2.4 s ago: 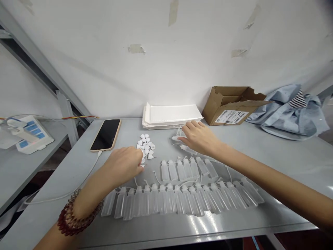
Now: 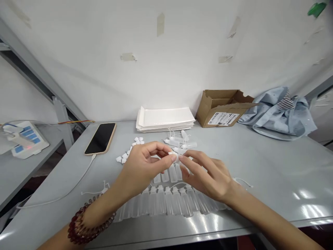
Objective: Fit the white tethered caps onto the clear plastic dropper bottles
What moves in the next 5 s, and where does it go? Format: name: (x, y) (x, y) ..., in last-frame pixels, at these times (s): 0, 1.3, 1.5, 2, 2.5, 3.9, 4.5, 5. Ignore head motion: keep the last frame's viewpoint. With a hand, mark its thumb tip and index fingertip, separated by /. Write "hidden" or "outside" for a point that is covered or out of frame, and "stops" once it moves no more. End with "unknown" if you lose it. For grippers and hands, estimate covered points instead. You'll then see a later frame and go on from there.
clear dropper bottle: (183, 160) (179, 174) (179, 174) (178, 173) (177, 170) (177, 146) (171, 142) (165, 144)
white needle-tip cap: (172, 156) (168, 167) (168, 166) (169, 166) (170, 164) (170, 146) (164, 141) (156, 142)
white needle-tip cap: hidden hidden hidden hidden hidden (127, 175) (127, 175) (133, 169)
left hand: (176, 154)/(174, 157) (170, 162)/(163, 172) (171, 167)/(165, 175) (169, 161)/(152, 176) (171, 161)/(157, 176) (137, 136)/(136, 144) (127, 167)/(118, 169) (123, 175)/(118, 172)
right hand: (187, 164)/(181, 159) (177, 177)/(171, 168) (178, 178)/(170, 168) (178, 177)/(171, 167) (179, 173)/(172, 165) (176, 149)/(177, 146) (169, 143)/(171, 142) (168, 147)/(169, 143)

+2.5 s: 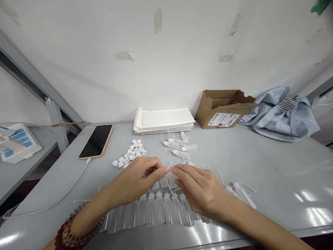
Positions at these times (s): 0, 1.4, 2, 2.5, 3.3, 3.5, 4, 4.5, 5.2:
clear dropper bottle: (177, 176) (176, 150) (170, 144) (163, 147) stops
white needle-tip cap: (169, 170) (170, 149) (163, 144) (155, 144) stops
white needle-tip cap: hidden (123, 180) (123, 180) (131, 174) (141, 165) stops
left hand: (170, 167)/(155, 183) (134, 139)/(133, 147) (124, 172)/(113, 175) (119, 181)/(113, 178) (136, 165)/(127, 174) (137, 164)/(127, 173) (138, 164)/(130, 173) (137, 164)/(131, 172) (139, 166)/(128, 175)
right hand: (178, 179)/(171, 171) (175, 152)/(176, 148) (168, 146)/(170, 144) (168, 149)/(168, 145) (194, 169)/(192, 162) (192, 171)/(192, 165) (193, 168)/(190, 162) (194, 170)/(191, 166) (196, 168)/(192, 164)

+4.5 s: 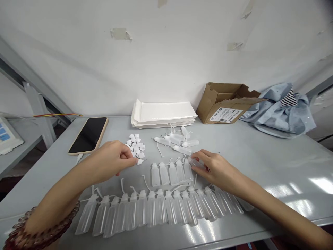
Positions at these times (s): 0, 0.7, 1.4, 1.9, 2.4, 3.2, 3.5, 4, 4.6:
clear dropper bottle: (198, 164) (199, 162) (185, 163) (184, 171) (183, 173) (181, 176) (184, 180) (183, 182) (182, 188)
white needle-tip cap: (139, 161) (140, 162) (163, 156) (170, 166) (173, 168) (173, 171) (171, 178) (173, 180) (172, 186)
left hand: (136, 161)/(128, 170) (137, 163)/(126, 173) (167, 156)/(165, 158) (173, 165)/(174, 169) (173, 163)/(166, 173) (173, 169)/(164, 181) (174, 183)/(170, 181) (176, 177)/(160, 192) (176, 184)/(156, 201)
right hand: (196, 166)/(192, 162) (198, 164)/(194, 160) (184, 169)/(182, 158) (178, 175)/(178, 167) (182, 174)/(187, 177) (184, 177)/(188, 183) (182, 182)/(189, 185) (182, 184)/(189, 187) (183, 192)/(192, 196)

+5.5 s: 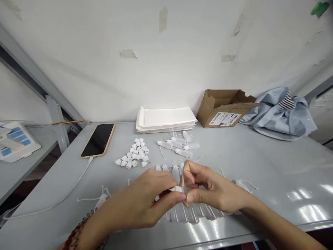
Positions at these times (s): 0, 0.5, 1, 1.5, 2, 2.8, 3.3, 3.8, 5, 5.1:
clear dropper bottle: (187, 192) (182, 142) (177, 143) stops
white needle-tip cap: (177, 190) (174, 140) hidden hidden hidden hidden hidden hidden hidden hidden
clear dropper bottle: hidden (190, 174) (190, 174) (190, 174) (190, 174) (190, 174) (190, 174) (190, 173) (196, 163) (197, 161)
left hand: (181, 194)/(166, 206) (153, 147)/(153, 150) (148, 144)/(149, 151) (148, 144)/(149, 150) (149, 144)/(149, 151) (148, 144)/(148, 150) (148, 144)/(148, 149) (145, 156)/(143, 164) (139, 165)/(140, 169) (139, 165)/(140, 168)
right hand: (183, 198)/(195, 185) (181, 143)/(184, 140) (189, 171)/(186, 162) (188, 169)/(185, 164) (188, 170)/(190, 166) (187, 168)/(189, 167) (189, 182)/(187, 165) (192, 177)/(189, 169) (195, 165)/(193, 161) (196, 165)/(193, 159)

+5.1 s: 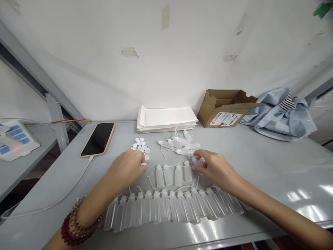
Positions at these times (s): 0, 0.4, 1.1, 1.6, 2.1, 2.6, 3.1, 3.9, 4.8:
clear dropper bottle: (198, 161) (201, 161) (179, 162) (178, 169) (181, 168) (183, 169) (176, 164) (180, 173) (190, 144)
white needle-tip cap: (143, 164) (141, 166) (169, 160) (170, 167) (171, 168) (171, 168) (168, 163) (171, 169) (182, 140)
left hand: (139, 164)/(141, 167) (135, 166)/(136, 172) (172, 159)/(171, 161) (172, 162)/(173, 168) (171, 169)/(179, 166) (176, 168)/(173, 171) (170, 158)/(160, 175) (173, 162)/(163, 179) (147, 146)/(147, 145)
right hand: (197, 165)/(193, 158) (196, 162)/(193, 155) (179, 167)/(173, 160) (188, 170)/(171, 172) (181, 169)/(186, 164) (181, 172)/(190, 165) (179, 171)/(175, 167) (183, 177)/(177, 183) (191, 146)/(187, 139)

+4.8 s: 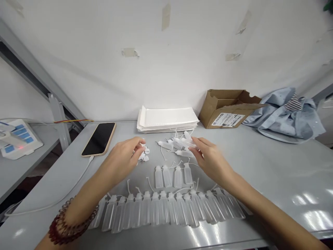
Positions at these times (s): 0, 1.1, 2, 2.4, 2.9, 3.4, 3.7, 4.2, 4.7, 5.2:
white needle-tip cap: (182, 142) (178, 147) stops
clear dropper bottle: (188, 174) (188, 172) (188, 160) (178, 168) (182, 172) (179, 175) (181, 180) (183, 177) (181, 177) (183, 182)
white needle-tip cap: hidden (145, 159) (152, 157) (166, 162) (171, 170) (171, 173) (172, 178) (173, 174) (173, 174) (175, 179)
left hand: (147, 147)/(147, 146) (145, 159)/(143, 163) (156, 159)/(149, 161) (173, 166)/(166, 164) (174, 172)/(173, 172) (171, 165)/(163, 182) (174, 174)/(172, 184) (176, 173)/(169, 189) (176, 169)/(165, 190) (178, 176)/(165, 195)
right hand: (191, 148)/(187, 140) (186, 177)/(184, 167) (186, 163)/(180, 154) (181, 176)/(170, 162) (182, 176)/(172, 164) (180, 177)/(176, 165) (180, 178)/(178, 172) (183, 180)/(183, 179) (185, 182)/(185, 177) (183, 186)/(179, 167)

